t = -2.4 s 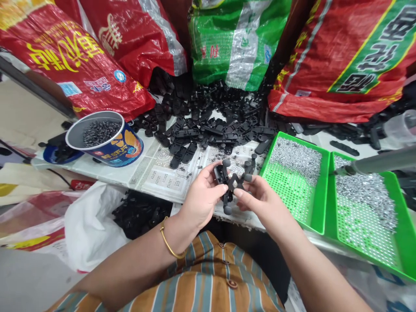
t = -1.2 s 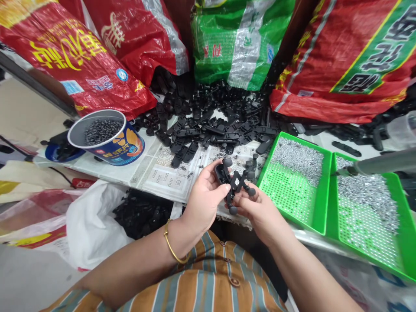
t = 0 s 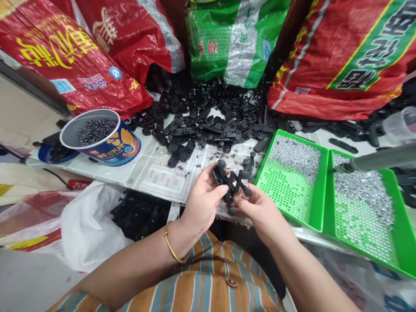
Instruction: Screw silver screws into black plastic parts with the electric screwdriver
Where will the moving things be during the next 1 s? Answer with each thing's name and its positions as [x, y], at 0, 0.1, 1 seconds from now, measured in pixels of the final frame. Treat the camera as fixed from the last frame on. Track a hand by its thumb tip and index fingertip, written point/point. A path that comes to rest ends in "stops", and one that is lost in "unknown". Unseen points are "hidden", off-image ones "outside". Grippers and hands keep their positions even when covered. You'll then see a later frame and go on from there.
right hand: [231, 197]/[235, 194] [231, 197]/[234, 191] [231, 184]/[236, 187]

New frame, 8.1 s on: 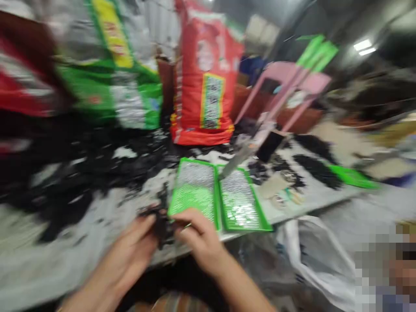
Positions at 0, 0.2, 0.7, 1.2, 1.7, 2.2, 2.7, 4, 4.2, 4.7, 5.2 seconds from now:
black plastic part with small wheels: [161, 224] [159, 236] [162, 225] [163, 228] [162, 233] [159, 235] [163, 246] [238, 192] [241, 183] [248, 177] [244, 172]
grey electric screwdriver: [240, 157] [240, 157] [240, 157] [240, 157] [240, 157] [240, 157] [240, 157] [244, 159] [234, 140] stops
right hand: [173, 240]/[166, 226] [177, 224]/[166, 213] [173, 230]/[174, 223] [174, 231]/[177, 224] [173, 237]/[179, 228] [173, 237]/[172, 232] [169, 248]/[174, 241] [247, 165]/[239, 165] [253, 177]/[246, 168] [235, 186]/[231, 187] [239, 187]/[236, 181]

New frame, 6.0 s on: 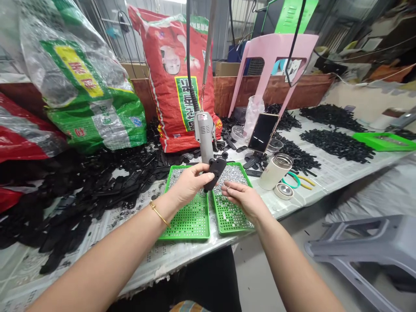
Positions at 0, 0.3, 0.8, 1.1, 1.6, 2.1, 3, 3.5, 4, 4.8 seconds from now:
black plastic part with small wheels: [214, 173] [209, 181] [200, 202] [206, 223] [143, 236] [140, 232] [147, 237] hidden hidden [146, 235]
grey electric screwdriver: [205, 136] [205, 136] [205, 136] [208, 178] [228, 169] [216, 185] [208, 173] [195, 180] [208, 179] [172, 197]
left hand: [215, 175]/[215, 172] [209, 185]/[209, 182] [200, 203]/[202, 205] [200, 229]/[199, 231] [145, 237]/[150, 232] [143, 231]/[146, 233] [147, 235]/[151, 237] unknown
right hand: [228, 188]/[224, 182] [233, 193]/[229, 190] unknown

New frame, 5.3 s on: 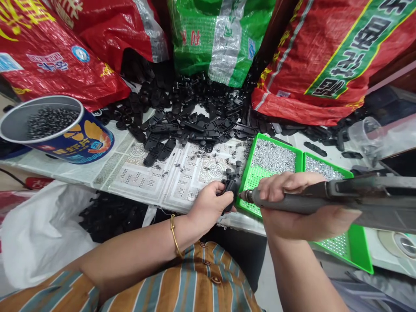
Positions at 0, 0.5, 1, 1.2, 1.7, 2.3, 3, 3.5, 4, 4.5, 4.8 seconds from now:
black plastic part with small wheels: [229, 192] [229, 191] [229, 198] [225, 205] [221, 206] [224, 203] [223, 206] [224, 205] [234, 191] [263, 183] [249, 175]
grey electric screwdriver: [338, 199] [336, 212] [408, 211] [391, 191] [351, 164] [372, 174] [336, 185] [323, 206] [347, 163] [371, 179] [407, 191]
left hand: [233, 195]/[231, 196] [233, 195]/[230, 196] [236, 196]/[230, 186] [236, 194]/[229, 191] [230, 193]/[227, 194] [230, 197]/[228, 194] [231, 199]/[228, 193] [231, 199]/[229, 194] [244, 188]/[239, 178] [253, 204]/[247, 196] [238, 191]/[237, 198]
right hand: [360, 206]/[291, 192] [328, 223]/[278, 197] outside/[350, 184] [376, 191]/[320, 171] [335, 162]/[303, 156] [390, 175]/[322, 160] [371, 189]/[293, 174] [333, 220]/[269, 197] [270, 179]/[273, 182] [289, 174]/[300, 164] [325, 175]/[320, 169]

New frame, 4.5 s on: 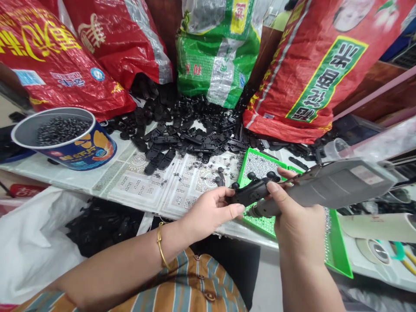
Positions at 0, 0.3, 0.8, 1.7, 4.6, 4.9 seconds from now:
black plastic part with small wheels: [252, 191] [240, 183] [232, 193] [231, 198] [252, 205] [226, 214]
grey electric screwdriver: [328, 186] [350, 194] [330, 185] hidden hidden hidden
left hand: [244, 208]/[239, 202] [232, 197]/[230, 204] [221, 199]/[217, 208] [226, 205]/[224, 207] [237, 219]/[234, 217] [215, 217]/[224, 218]
right hand: [272, 182]/[281, 175] [298, 183]/[295, 179] [318, 182]/[297, 176] unknown

